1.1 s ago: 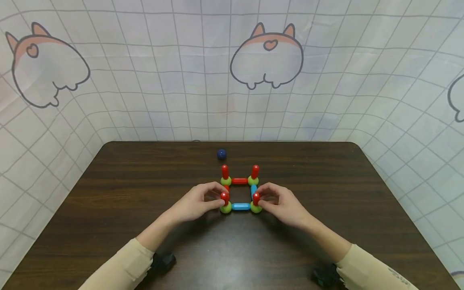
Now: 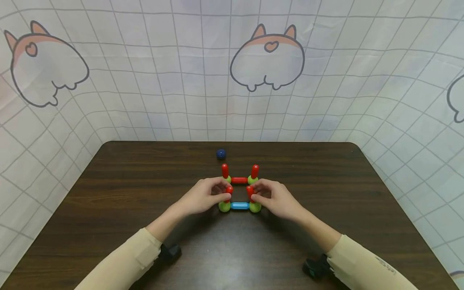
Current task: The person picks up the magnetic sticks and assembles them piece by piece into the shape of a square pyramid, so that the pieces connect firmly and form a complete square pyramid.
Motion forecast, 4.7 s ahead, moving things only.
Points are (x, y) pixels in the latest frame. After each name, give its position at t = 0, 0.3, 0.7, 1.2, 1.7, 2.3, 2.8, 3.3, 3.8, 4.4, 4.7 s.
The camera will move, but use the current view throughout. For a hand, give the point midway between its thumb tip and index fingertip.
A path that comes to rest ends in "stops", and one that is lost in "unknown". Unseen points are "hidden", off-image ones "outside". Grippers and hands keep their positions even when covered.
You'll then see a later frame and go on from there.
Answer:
red magnetic stick: (254, 172) (254, 172) (254, 172) (254, 172) (254, 172) (254, 172) (254, 172) (255, 171) (250, 170) (247, 175) (246, 177)
left hand: (231, 191) (232, 191) (234, 191) (234, 190) (234, 190) (230, 187) (226, 172) (226, 170) (227, 169) (231, 174) (232, 177)
right hand: (249, 192) (247, 191) (246, 191) (246, 191) (246, 191) (251, 186) (256, 173) (253, 172) (250, 171) (247, 175) (246, 177)

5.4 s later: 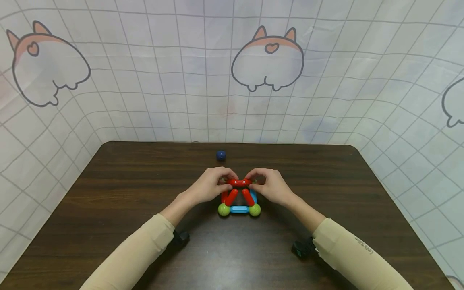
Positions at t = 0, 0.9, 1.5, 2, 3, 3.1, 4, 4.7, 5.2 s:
dark blue magnetic ball: (221, 155) (221, 155) (221, 155) (221, 155) (218, 167) (217, 168) (214, 180) (220, 179) (230, 178)
left hand: (234, 183) (232, 181) (219, 163) (218, 159) (223, 166) (221, 167) (218, 179) (224, 178) (233, 178)
right hand: (246, 182) (251, 180) (254, 182) (254, 189) (254, 186) (254, 186) (256, 189) (254, 189) (252, 187)

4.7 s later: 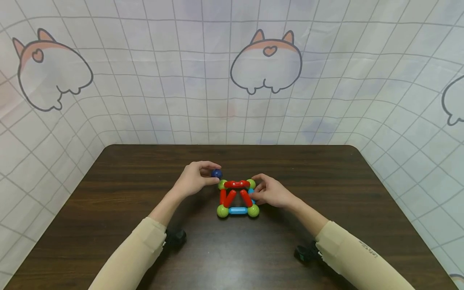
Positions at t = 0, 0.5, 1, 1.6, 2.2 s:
dark blue magnetic ball: (217, 174) (226, 173) (231, 177) (235, 183) (236, 185)
left hand: (220, 173) (228, 173) (233, 176) (237, 182) (237, 185)

